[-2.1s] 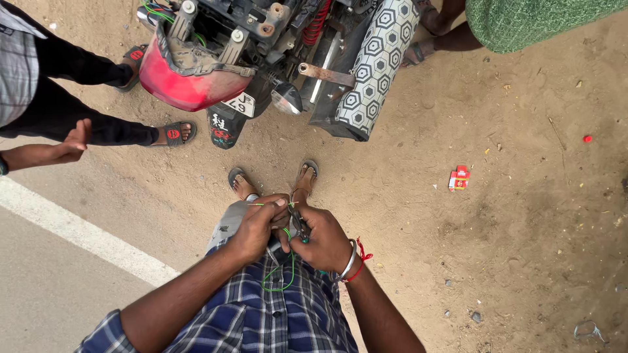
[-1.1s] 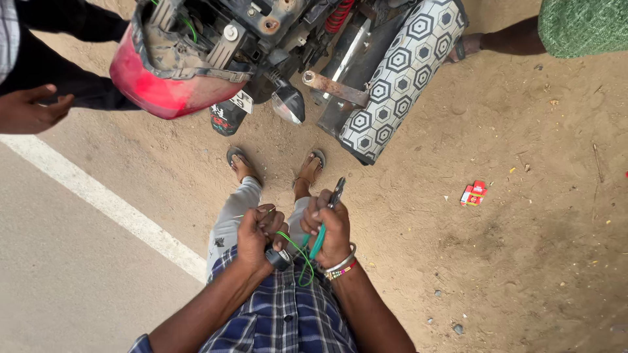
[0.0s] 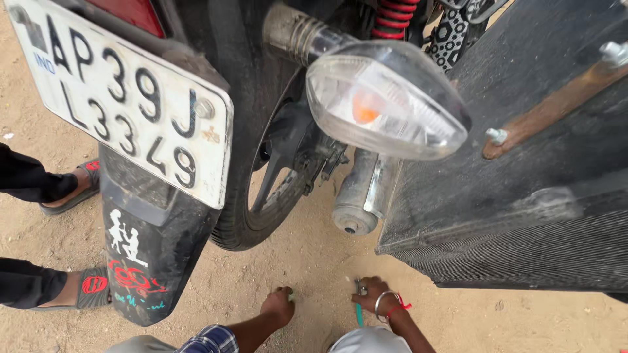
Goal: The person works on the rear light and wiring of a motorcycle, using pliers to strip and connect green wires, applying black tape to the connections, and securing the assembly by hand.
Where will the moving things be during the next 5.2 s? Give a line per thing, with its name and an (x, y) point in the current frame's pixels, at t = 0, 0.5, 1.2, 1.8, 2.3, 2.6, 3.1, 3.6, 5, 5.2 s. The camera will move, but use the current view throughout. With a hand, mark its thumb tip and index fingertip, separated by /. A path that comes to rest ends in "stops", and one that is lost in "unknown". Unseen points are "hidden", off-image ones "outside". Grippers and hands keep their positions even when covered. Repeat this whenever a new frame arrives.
teal-handled wire stripper pliers: (359, 299) (359, 351) (359, 351) (359, 351) (379, 293) (368, 293) (308, 310) (283, 260) (327, 250) (327, 251)
roll of black tape: (275, 324) (262, 302) stops
black-sleeved indicator cable: hidden hidden (302, 118) (308, 115) (312, 113) (315, 111) (343, 114) (332, 117) (322, 119) (321, 118)
left hand: (292, 301)/(289, 292) (332, 304)/(331, 282) (295, 196)/(303, 170) (322, 120)/(328, 96) (319, 122)/(324, 103) (296, 124)/(308, 90) (315, 118)/(321, 96) (312, 120)/(314, 104) (294, 110)/(319, 110) (293, 110)/(319, 109)
right hand: (354, 296)/(364, 279) (387, 87)/(316, 57) (321, 130)/(305, 148) (363, 282)/(358, 284) (368, 308)/(384, 279) (388, 310)/(393, 290) (340, 251)/(337, 213) (307, 190)/(307, 154) (308, 198)/(294, 163) (306, 199)/(294, 163)

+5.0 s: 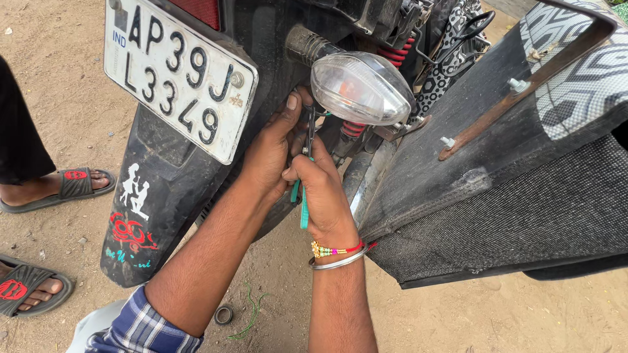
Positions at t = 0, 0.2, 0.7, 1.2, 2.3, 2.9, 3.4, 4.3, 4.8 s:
teal-handled wire stripper pliers: (307, 153) (307, 153) (310, 152) (308, 156) (305, 159) (304, 156) (306, 157) (339, 210) (318, 202)
black-sleeved indicator cable: (312, 110) (312, 108) (313, 107) (309, 108) (317, 107) (314, 106) (312, 105) (314, 121) (286, 127)
left hand: (293, 97)/(311, 105) (293, 97)/(311, 103) (293, 95)/(311, 106) (292, 90)/(305, 99) (304, 91)/(320, 102) (303, 90)/(316, 107) (301, 89)/(314, 101) (301, 110)/(319, 111) (292, 142)/(293, 129)
right hand: (293, 167)/(287, 142) (292, 167)/(286, 141) (293, 166)/(292, 148) (290, 166)/(297, 157) (291, 165)/(301, 155) (294, 163)/(303, 159) (296, 162)/(304, 155) (362, 184)/(336, 204) (311, 200)/(314, 180)

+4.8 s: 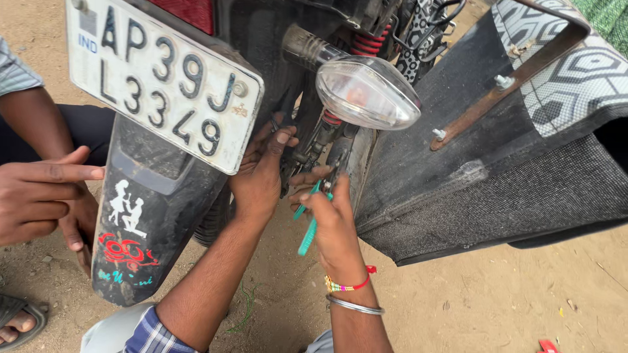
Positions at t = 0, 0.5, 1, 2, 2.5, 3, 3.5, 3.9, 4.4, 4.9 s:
teal-handled wire stripper pliers: (322, 196) (325, 183) (335, 182) (330, 178) (319, 167) (315, 163) (312, 159) (309, 161) (321, 156) (318, 156)
black-sleeved indicator cable: (277, 122) (280, 129) (281, 123) (283, 112) (294, 116) (291, 118) (292, 119) (291, 125) (306, 115) hidden
left hand: (284, 136)/(283, 122) (282, 144)/(287, 143) (312, 190)/(303, 199) (287, 136)/(277, 115) (291, 138)/(290, 121) (297, 142)/(287, 129) (288, 136)/(289, 126) (281, 133)/(286, 128) (298, 130)/(296, 118) (295, 114)/(290, 90)
right hand: (311, 194)/(311, 173) (309, 184)/(323, 150) (318, 177)/(328, 145) (309, 181)/(316, 157) (310, 149)/(312, 127) (311, 133)/(307, 121) (301, 131)/(314, 108) (305, 124)/(310, 108) (322, 116)/(323, 100) (320, 111)/(318, 97)

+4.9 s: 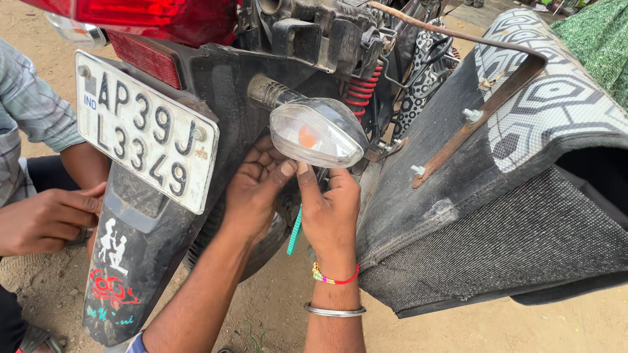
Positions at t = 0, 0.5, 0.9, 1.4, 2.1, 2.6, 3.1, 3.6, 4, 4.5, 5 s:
teal-handled wire stripper pliers: (301, 206) (328, 207) (279, 223) (289, 206) (319, 201) (309, 195) (325, 192) (305, 198) (305, 194) (298, 198) (309, 213)
left hand: (283, 165)/(281, 143) (290, 161)/(293, 156) (295, 168)/(300, 160) (290, 170)/(300, 160) (287, 175)/(292, 161) (286, 168)/(283, 166) (291, 167)/(289, 165) (289, 159)/(289, 146) (292, 158)/(296, 149) (298, 151)/(309, 135) (290, 147)/(301, 135)
right hand: (301, 164)/(303, 150) (329, 167)/(311, 175) (265, 227)/(293, 193) (278, 213)/(309, 171) (306, 195)/(308, 175) (294, 179)/(293, 173) (315, 175)/(310, 165) (300, 199)/(311, 169) (295, 192)/(314, 158) (284, 200)/(282, 178) (307, 188)/(309, 188)

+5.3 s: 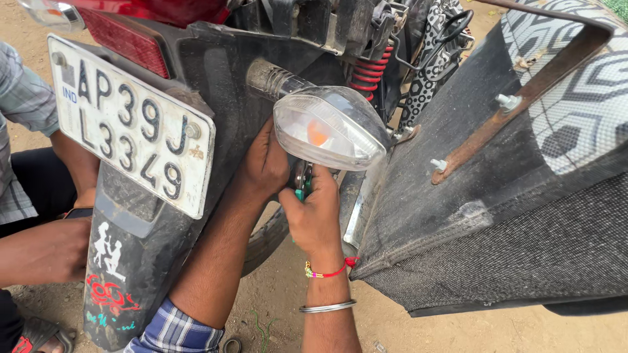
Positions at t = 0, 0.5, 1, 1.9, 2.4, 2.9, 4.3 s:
teal-handled wire stripper pliers: (301, 184) (297, 186) (296, 187) (294, 185) (297, 184) (297, 180) outside
left hand: (282, 128)/(303, 110) (281, 132)/(300, 114) (283, 130)/(303, 117) (275, 144)/(295, 114) (273, 136)/(293, 113) (277, 134)/(293, 108) (282, 351)/(270, 345)
right hand: (288, 189)/(291, 156) (282, 189)/(291, 142) (278, 190)/(275, 151) (279, 191)/(270, 161) (281, 195)/(275, 171) (278, 189)/(276, 175) (298, 338)/(296, 335)

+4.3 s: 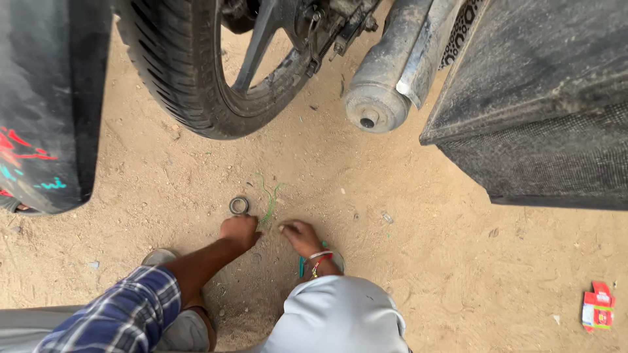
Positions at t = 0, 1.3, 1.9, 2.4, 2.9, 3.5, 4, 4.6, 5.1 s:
piece of green wire: (269, 203) (276, 38) (255, 13) outside outside outside outside (252, 1) outside
left hand: (263, 238)/(251, 230) outside outside outside outside outside outside outside outside
right hand: (281, 229)/(280, 226) outside outside outside unknown

